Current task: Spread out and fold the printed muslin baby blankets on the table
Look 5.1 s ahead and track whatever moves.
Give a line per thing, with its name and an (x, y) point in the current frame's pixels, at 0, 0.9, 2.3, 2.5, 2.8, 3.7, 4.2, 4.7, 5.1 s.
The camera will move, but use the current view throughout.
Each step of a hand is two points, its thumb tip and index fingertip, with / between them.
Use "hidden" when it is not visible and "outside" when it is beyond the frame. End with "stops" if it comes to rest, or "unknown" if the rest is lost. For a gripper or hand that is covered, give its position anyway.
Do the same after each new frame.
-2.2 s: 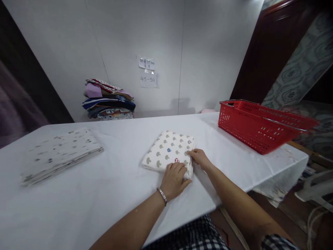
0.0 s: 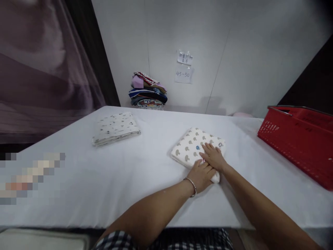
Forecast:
cream muslin blanket with grey mushroom print: (198, 149) (199, 149) (190, 149) (189, 149) (188, 147) stops
left hand: (215, 181)/(217, 172) (207, 171)/(209, 162) (165, 150)/(168, 141) (178, 162)/(182, 154) (200, 174)/(200, 165) (204, 162)/(198, 158) (202, 155)/(200, 156) (204, 161)/(200, 161) (204, 161)/(200, 159)
right hand: (202, 154)/(201, 147) (218, 172)/(208, 162) (193, 179)/(187, 171) (212, 154)/(206, 151) (218, 140)/(219, 144) (219, 138)/(222, 139) (220, 138)/(220, 139) (216, 149)/(220, 148) (217, 143)/(221, 143)

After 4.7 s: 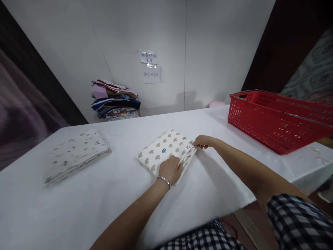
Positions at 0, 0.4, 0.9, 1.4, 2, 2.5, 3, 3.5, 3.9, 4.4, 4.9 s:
cream muslin blanket with grey mushroom print: (167, 151) (167, 151) (166, 150) (167, 151) (167, 150) (168, 150) (166, 151) (170, 152) (171, 153) (173, 155) (166, 159)
left hand: (181, 164)/(178, 165) (181, 165)/(179, 163) (180, 163)/(178, 164) (180, 165)/(178, 166) (181, 165)/(180, 164) (182, 170)/(181, 167) (179, 170)/(183, 166) (184, 178)/(185, 178) (184, 187)/(185, 183) (150, 149)/(146, 147) (142, 166)/(137, 164)
right hand: (193, 147)/(196, 145) (193, 141)/(196, 140) (191, 144)/(193, 143) (192, 149)/(195, 148) (192, 142)/(193, 140) (192, 143)/(194, 140) (183, 148)/(181, 140) (179, 155)/(177, 147) (182, 152)/(179, 146) unknown

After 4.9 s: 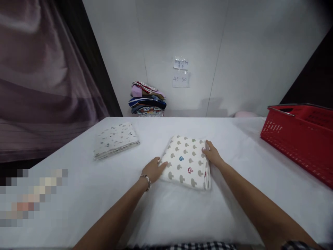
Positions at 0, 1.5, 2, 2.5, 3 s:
right hand: (202, 148)/(206, 139) (173, 151)/(178, 141) (168, 146)/(173, 139) (181, 144)/(186, 137) (189, 146)/(194, 139)

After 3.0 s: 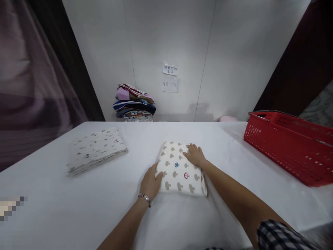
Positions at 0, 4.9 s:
cream muslin blanket with grey mushroom print: (181, 167) (89, 151)
white muslin blanket with small scattered prints: (97, 149) (110, 196)
left hand: (160, 172)/(158, 164) (87, 225)/(91, 213)
right hand: (183, 152)/(187, 144) (103, 147)/(115, 141)

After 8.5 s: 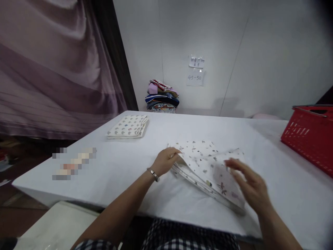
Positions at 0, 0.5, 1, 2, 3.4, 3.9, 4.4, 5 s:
cream muslin blanket with grey mushroom print: (129, 126) (129, 126) (129, 126) (129, 126) (129, 126) (129, 126) (131, 136) (135, 156)
white muslin blanket with small scattered prints: (207, 169) (210, 180) (234, 160) (221, 144) hidden hidden (171, 180) (171, 180)
left hand: (178, 157)/(183, 157) (212, 157)/(218, 157) (194, 174)/(191, 177) (173, 124)/(173, 122) (136, 133)/(138, 139) (125, 125)/(127, 126) (129, 135)/(129, 134) (126, 166)/(132, 169)
right hand: (232, 172)/(229, 159) (210, 164)/(210, 167) (273, 135)/(268, 134) (319, 143)/(322, 136) unknown

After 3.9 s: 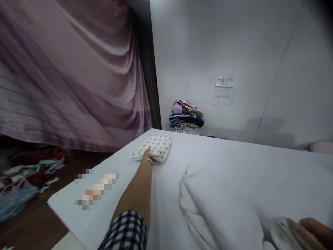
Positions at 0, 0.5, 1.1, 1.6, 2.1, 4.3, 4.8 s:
cream muslin blanket with grey mushroom print: (153, 147) (155, 163) (153, 193) (158, 204) (252, 203) hidden hidden
left hand: (151, 147)/(152, 148) (154, 163)/(154, 160) (148, 219)/(154, 222) (146, 190)/(151, 194) (254, 190)/(235, 176) unknown

